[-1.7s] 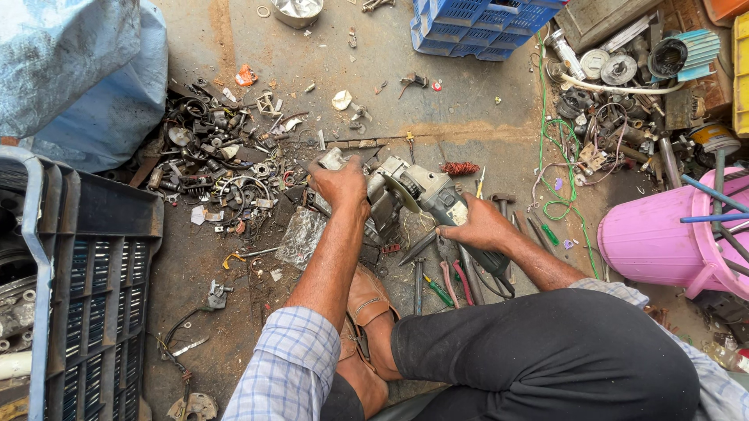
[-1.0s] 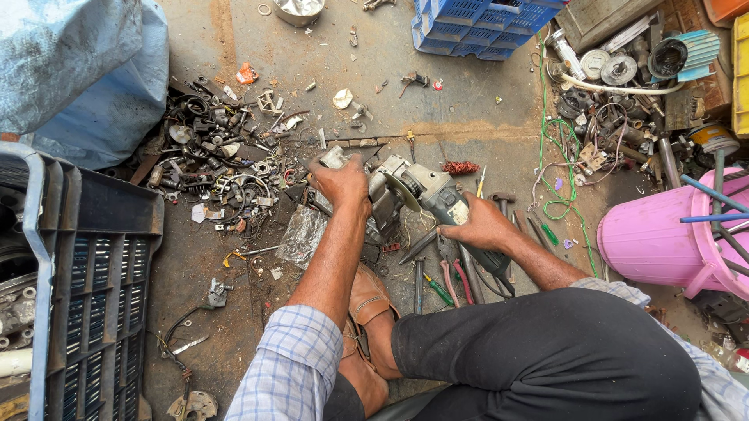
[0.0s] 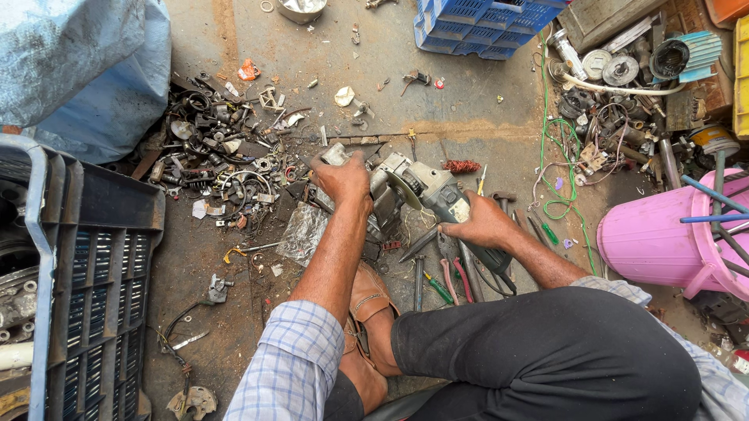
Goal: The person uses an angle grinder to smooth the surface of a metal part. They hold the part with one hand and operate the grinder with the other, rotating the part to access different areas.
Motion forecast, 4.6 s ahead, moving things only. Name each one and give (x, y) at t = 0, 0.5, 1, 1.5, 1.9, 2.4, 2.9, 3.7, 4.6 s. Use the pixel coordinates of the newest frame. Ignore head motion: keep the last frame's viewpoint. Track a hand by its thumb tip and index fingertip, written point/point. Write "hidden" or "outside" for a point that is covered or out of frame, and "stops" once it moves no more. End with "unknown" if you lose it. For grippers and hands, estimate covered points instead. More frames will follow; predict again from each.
grey angle grinder: (448, 202) (447, 202) (449, 202) (477, 207) (490, 208) (488, 209) (482, 214) (488, 219) (506, 211)
cast metal engine casing: (370, 191) (368, 190) (367, 190) (375, 190) (376, 200) (362, 242) (352, 263) (357, 268) (351, 215)
left hand: (362, 157)/(318, 156) (360, 157)/(317, 156) (358, 159)/(320, 156) (355, 158)/(323, 153) (350, 177)/(316, 167) (339, 239)/(311, 219) (306, 253)/(303, 245) (351, 271)/(333, 266) (342, 237)/(316, 213)
right hand: (443, 232)/(463, 201) (443, 231)/(463, 203) (445, 232)/(462, 200) (467, 230)/(477, 204) (481, 231)/(487, 205) (478, 233)/(481, 213) (472, 236)/(475, 221) (476, 238)/(481, 226) (492, 224)/(498, 214)

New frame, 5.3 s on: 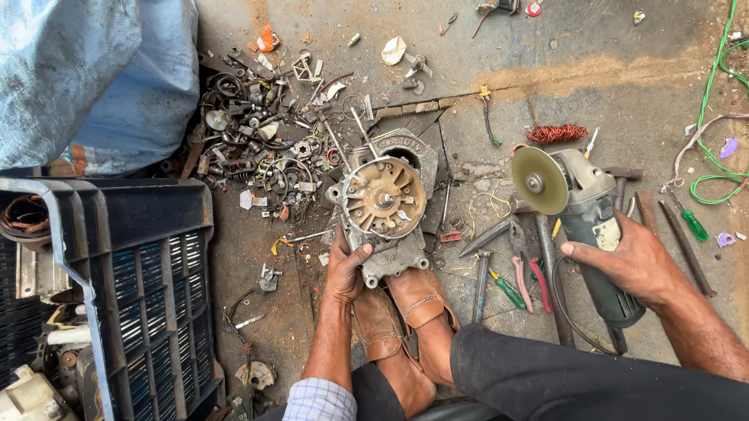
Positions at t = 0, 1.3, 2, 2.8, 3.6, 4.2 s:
grey angle grinder: (590, 225) (586, 219) (597, 215) (602, 218) (554, 224) (500, 226)
cast metal engine casing: (382, 214) (426, 190) (411, 201) (375, 218) (387, 182) (386, 188)
left hand: (372, 247)/(354, 208) (445, 228)/(416, 220) (416, 247)/(399, 227) (363, 257)/(359, 234) (384, 205)/(384, 197) (385, 207)/(358, 202)
right hand: (568, 250)/(583, 227) (560, 245)/(575, 222) (571, 243)/(583, 219) (578, 242)/(589, 224) (533, 251)/(549, 223) (483, 254)/(523, 202)

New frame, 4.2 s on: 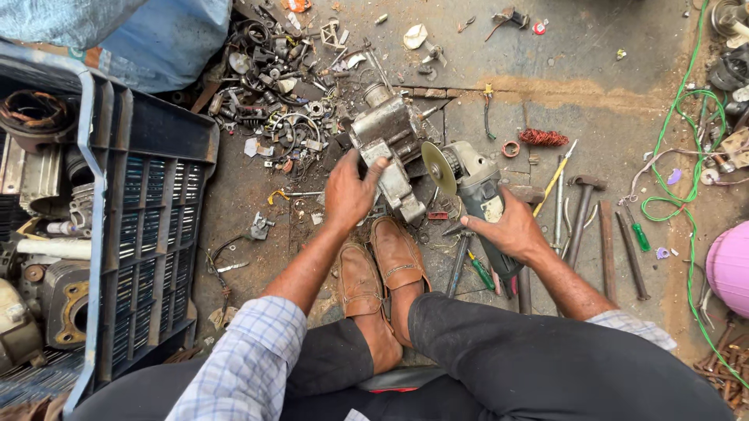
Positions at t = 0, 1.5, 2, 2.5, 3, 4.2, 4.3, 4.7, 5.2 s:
left hand: (387, 162)/(362, 157) (392, 115)/(374, 105) (394, 114)/(374, 104) (394, 112)/(377, 103) stops
right hand: (464, 222)/(505, 185) (454, 212)/(483, 189) stops

